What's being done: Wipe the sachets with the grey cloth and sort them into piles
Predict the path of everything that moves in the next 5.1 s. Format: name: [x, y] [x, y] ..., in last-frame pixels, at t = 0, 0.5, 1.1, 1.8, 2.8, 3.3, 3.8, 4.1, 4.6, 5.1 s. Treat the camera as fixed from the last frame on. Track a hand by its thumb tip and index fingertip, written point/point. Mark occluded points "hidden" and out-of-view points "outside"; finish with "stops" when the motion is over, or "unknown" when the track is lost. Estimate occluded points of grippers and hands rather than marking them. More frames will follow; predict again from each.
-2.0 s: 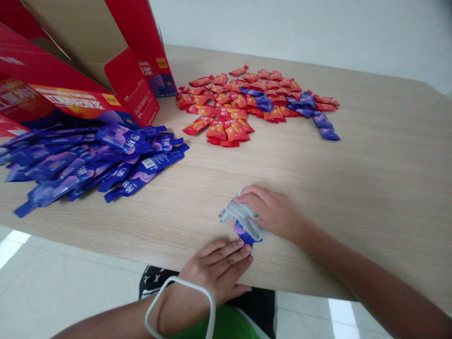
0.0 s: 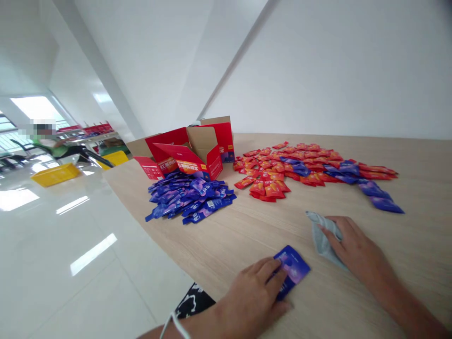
grey cloth: [326, 237] [285, 259] [281, 249] [324, 225] [328, 238] [326, 236] [324, 235] [322, 235] [309, 244] [304, 243]
blue sachet: [288, 270] [279, 269] [280, 270] [286, 265] [264, 243] [184, 182] [183, 187] hidden hidden hidden
left hand: [293, 311]/[290, 272] [286, 334]/[288, 298] [283, 322]/[287, 297] [279, 311]/[287, 297] [244, 245]/[252, 240] [191, 191]/[192, 182] [191, 195]/[193, 187] [228, 245]/[234, 237] [310, 183]/[307, 176] [305, 166]/[302, 160]
right hand: [323, 229]/[323, 221] [291, 252]/[284, 241] [290, 248]/[283, 238] [325, 220]/[326, 213] [327, 230]/[328, 223] [324, 229]/[326, 225] unknown

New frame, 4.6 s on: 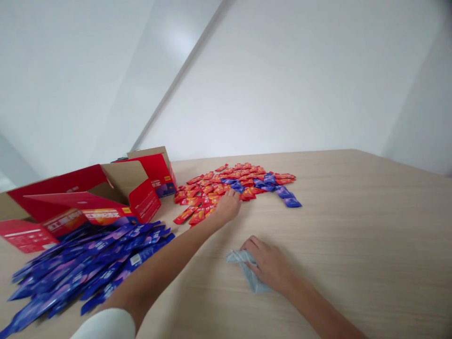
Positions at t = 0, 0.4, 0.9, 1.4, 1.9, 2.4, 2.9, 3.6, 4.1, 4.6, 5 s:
grey cloth: [249, 269] [244, 271] [235, 264] [235, 263] [252, 266] [265, 252] [268, 253] [221, 322] [239, 264] [232, 280] [215, 329]
blue sachet: [229, 182] [229, 182] [229, 183] [229, 185] [229, 187] [237, 291] [234, 308] [230, 301] [235, 308] [235, 312] [236, 306]
left hand: [244, 203]/[241, 196] [242, 186]/[239, 181] unknown
right hand: [250, 262]/[243, 253] [248, 267]/[240, 255] [246, 269]/[240, 255] [247, 267]/[239, 255] [251, 258]/[246, 249] [263, 243]/[261, 238] [263, 244]/[262, 239] [225, 315]/[218, 300] [241, 260]/[235, 249] [234, 276]/[230, 265] [220, 315]/[213, 309]

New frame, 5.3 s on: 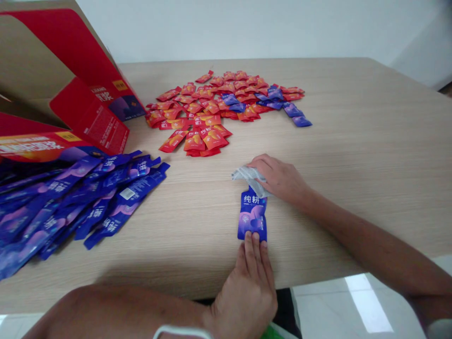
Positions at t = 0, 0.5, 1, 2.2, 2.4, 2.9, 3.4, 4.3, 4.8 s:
grey cloth: [252, 180] [245, 191] [238, 226] [276, 162] [275, 165] [274, 170] [273, 172] [268, 177] [268, 177]
blue sachet: [253, 213] [252, 214] [252, 213] [252, 207] [250, 202] [237, 202] [226, 199] [22, 177] [15, 192]
left hand: [266, 274]/[265, 245] [268, 274]/[265, 246] [269, 276]/[264, 250] [280, 250]/[268, 227] [275, 245]/[264, 219] [234, 215]/[225, 203] [226, 213]/[226, 209] [22, 196]/[52, 173] [30, 213]/[49, 183]
right hand: [255, 176]/[248, 167] [246, 190]/[242, 182] [241, 220]/[231, 215] [276, 157]/[275, 148] [275, 158]/[275, 150] [272, 162]/[271, 157] [271, 166]/[269, 157] [266, 172]/[263, 163] [268, 171]/[263, 164]

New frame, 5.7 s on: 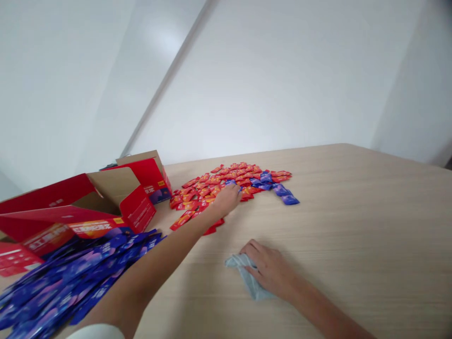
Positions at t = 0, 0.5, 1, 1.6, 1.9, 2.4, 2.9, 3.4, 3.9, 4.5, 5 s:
grey cloth: [249, 274] [235, 268] [244, 275] [267, 251] [268, 250] [269, 250] [248, 271] [236, 276] [236, 295] [235, 302] [224, 322]
blue sachet: [232, 184] [237, 186] [234, 177] [228, 296] [228, 308] [235, 314] [238, 304] [236, 302] [238, 305] [240, 303] [240, 299]
left hand: [245, 199]/[242, 192] [239, 184]/[235, 180] [238, 181]/[235, 176] [225, 286]/[222, 289] [217, 320]/[218, 277] outside outside outside outside outside outside
right hand: [248, 267]/[242, 258] [241, 275]/[238, 259] [245, 272]/[242, 260] [263, 243]/[261, 237] [265, 242]/[263, 237] [266, 243]/[264, 237] [247, 265]/[241, 251] [239, 270]/[233, 260] [234, 290]/[228, 277] [236, 300]/[229, 283] [238, 322]/[226, 306]

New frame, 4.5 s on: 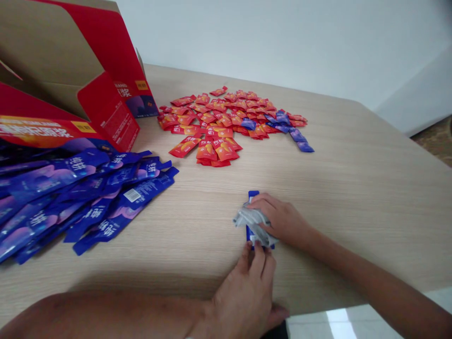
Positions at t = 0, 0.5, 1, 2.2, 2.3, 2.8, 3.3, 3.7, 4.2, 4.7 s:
grey cloth: [254, 223] [248, 237] [260, 223] [257, 193] [260, 218] [251, 190] [254, 218] [275, 181] [282, 182] [283, 184]
blue sachet: [258, 224] [257, 221] [257, 223] [259, 224] [258, 224] [258, 224] [259, 222] [258, 219] [248, 211] [209, 216]
left hand: [290, 312]/[271, 256] [288, 312]/[271, 259] [289, 311]/[273, 258] [291, 314]/[274, 256] [290, 310]/[273, 259] [290, 311]/[273, 258] [290, 309]/[274, 259] [290, 291]/[268, 268] [275, 257]/[258, 230] [231, 222]/[232, 216]
right hand: [254, 221]/[247, 210] [261, 236]/[250, 227] [264, 219]/[253, 205] [261, 191]/[253, 178] [264, 213]/[254, 201] [255, 188]/[249, 179] [256, 213]/[248, 204] [275, 177]/[274, 168] [280, 174]/[283, 170] [280, 174]/[284, 173]

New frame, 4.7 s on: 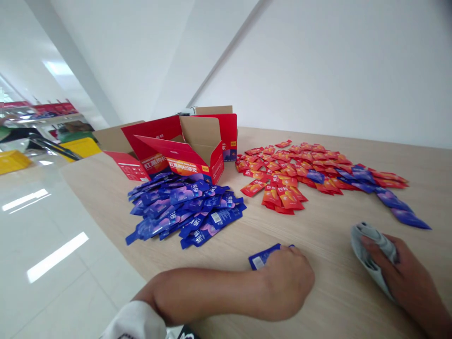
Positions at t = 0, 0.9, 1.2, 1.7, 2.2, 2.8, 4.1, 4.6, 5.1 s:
grey cloth: [373, 256] [371, 257] [373, 259] [366, 255] [358, 254] [359, 255] hidden hidden [358, 257]
blue sachet: [270, 257] [269, 247] [270, 247] [278, 229] [191, 185] [190, 189] [164, 287] [167, 283] [129, 245]
left hand: [295, 275]/[296, 269] [280, 264]/[281, 263] [281, 262]/[281, 266] [263, 232]/[273, 234] [185, 195]/[197, 188] [196, 203]/[194, 186] [156, 222]/[169, 215] [165, 335]/[176, 297] [123, 266]/[138, 241]
right hand: [366, 241]/[374, 241] [364, 242]/[372, 243] [364, 242]/[371, 242] [360, 243]/[363, 240] [355, 244]/[352, 237] [355, 243]/[352, 237] unknown

